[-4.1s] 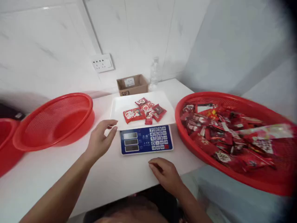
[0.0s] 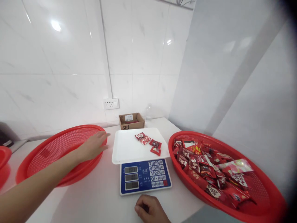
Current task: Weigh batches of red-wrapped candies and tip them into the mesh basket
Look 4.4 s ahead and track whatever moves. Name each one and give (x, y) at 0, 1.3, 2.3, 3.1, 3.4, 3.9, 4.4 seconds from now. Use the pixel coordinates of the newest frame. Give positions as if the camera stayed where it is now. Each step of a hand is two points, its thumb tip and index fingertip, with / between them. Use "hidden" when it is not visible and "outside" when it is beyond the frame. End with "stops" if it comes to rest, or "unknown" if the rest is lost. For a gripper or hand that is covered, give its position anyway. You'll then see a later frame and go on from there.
bunch of small red candy packets: (148, 142) (159, 147) (91, 138) hidden hidden (85, 157) (85, 157)
red and yellow snack packet: (193, 147) (193, 147) (193, 147) (193, 147) (189, 144) (176, 128) (138, 143)
left hand: (108, 144)/(109, 135) (165, 153)/(160, 144) (97, 139)/(98, 136) unknown
right hand: (137, 208)/(137, 213) (137, 207)/(137, 211) (136, 205)/(139, 214) (197, 155)/(194, 148) (191, 147)/(194, 140) (177, 129)/(177, 126) (183, 163)/(178, 150)

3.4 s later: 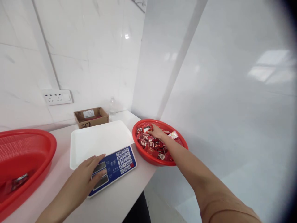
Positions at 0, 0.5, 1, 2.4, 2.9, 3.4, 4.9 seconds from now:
red and yellow snack packet: (147, 129) (138, 118) (102, 139) stops
dark red candy packet: hidden hidden hidden (112, 124) (115, 132) (117, 137) (117, 137)
left hand: (104, 168)/(105, 155) (90, 162)/(91, 150) (88, 162)/(89, 150) (85, 163)/(87, 150) stops
right hand: (149, 132)/(150, 126) (138, 119)/(138, 117) (144, 145)/(140, 136) (113, 122)/(115, 121) (119, 126)/(118, 126) (120, 129)/(117, 123) (153, 143)/(151, 141)

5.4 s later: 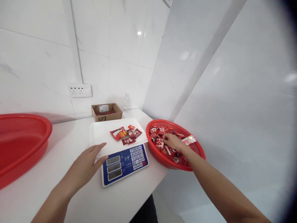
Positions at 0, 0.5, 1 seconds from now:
white and red snack packet: (160, 142) (152, 137) (122, 166)
left hand: (106, 154)/(106, 143) (110, 153)/(109, 143) (121, 167)/(124, 163)
right hand: (163, 140)/(165, 141) (156, 131)/(156, 132) (125, 164)/(125, 166)

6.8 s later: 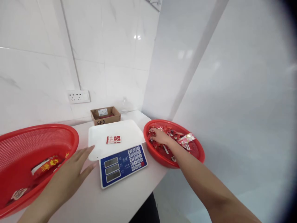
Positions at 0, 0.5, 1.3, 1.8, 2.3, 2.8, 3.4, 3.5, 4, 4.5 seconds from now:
red and yellow snack packet: hidden hidden hidden (162, 131) (162, 128) (132, 126) (130, 129) stops
left hand: (95, 163)/(95, 146) (105, 160)/(105, 147) (101, 160)/(102, 146) stops
right hand: (152, 137)/(149, 131) (158, 148)/(153, 139) (163, 135)/(160, 130) (165, 129)/(165, 130) (166, 126)/(165, 127) (137, 125)/(136, 125) (153, 127)/(153, 128) (160, 130)/(160, 131) (157, 134)/(158, 131) (165, 124)/(164, 123)

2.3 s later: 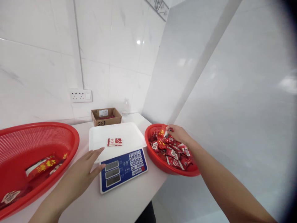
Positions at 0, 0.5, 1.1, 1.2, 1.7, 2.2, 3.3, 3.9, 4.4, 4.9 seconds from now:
white and red snack packet: (115, 142) (115, 142) (115, 142) (115, 142) (115, 142) (115, 142) (115, 142) (115, 142) (115, 142) (113, 135)
red and yellow snack packet: (163, 133) (134, 129) (131, 132) (131, 132) (131, 132) (131, 132) (131, 132) (131, 132) (131, 132) (135, 130)
plain red snack packet: hidden hidden hidden hidden hidden hidden (117, 148) (129, 144) (122, 143) (125, 146)
red packet with white square pattern: hidden hidden hidden hidden hidden (164, 133) (107, 159) (88, 150) (89, 150) (86, 150)
left hand: (102, 163)/(103, 148) (102, 162)/(102, 148) (101, 162)/(101, 148) (102, 162)/(102, 148) (102, 162)/(103, 148) (102, 163)/(103, 148) (111, 156)/(113, 150) (92, 145)/(93, 142) (93, 145)/(93, 143) (90, 145)/(91, 141)
right hand: (168, 131)/(167, 132) (139, 128)/(139, 128) (155, 131)/(155, 132) (161, 135)/(162, 135) (158, 138)/(158, 136) (167, 128)/(165, 127) (117, 147)/(115, 138) (133, 140)/(132, 132) (120, 146)/(121, 140) (117, 136)/(117, 130)

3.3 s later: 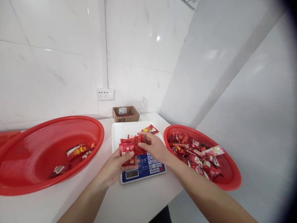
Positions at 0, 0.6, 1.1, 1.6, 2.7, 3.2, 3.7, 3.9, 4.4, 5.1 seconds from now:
white and red snack packet: (132, 136) (132, 136) (132, 136) (133, 131) (125, 129) stops
red and yellow snack packet: (150, 129) (150, 129) (150, 129) (154, 128) (139, 132) (147, 135) (147, 132) (142, 141) (152, 138) hidden
plain red snack packet: (138, 144) (148, 141) (140, 140) (144, 143) (129, 143) stops
red packet with white square pattern: (127, 153) (111, 142) (112, 142) (109, 142) (110, 141) (111, 141) (118, 140) (121, 141) (146, 131) (146, 131)
left hand: (134, 151)/(134, 145) (118, 138)/(117, 136) (118, 138)/(118, 136) (116, 137)/(116, 135) (116, 140)/(115, 135) (117, 143)/(115, 133) (121, 140)/(118, 136) (124, 143)/(123, 137) (127, 146)/(124, 135) (130, 148)/(127, 137)
right hand: (139, 143)/(137, 134) (152, 138)/(150, 130) (140, 142)/(140, 137) (136, 132)/(136, 127) (132, 135)/(133, 133) (145, 141)/(144, 138) (150, 134)/(145, 129) (142, 133)/(137, 136) (148, 127)/(145, 133) (177, 140)/(178, 137)

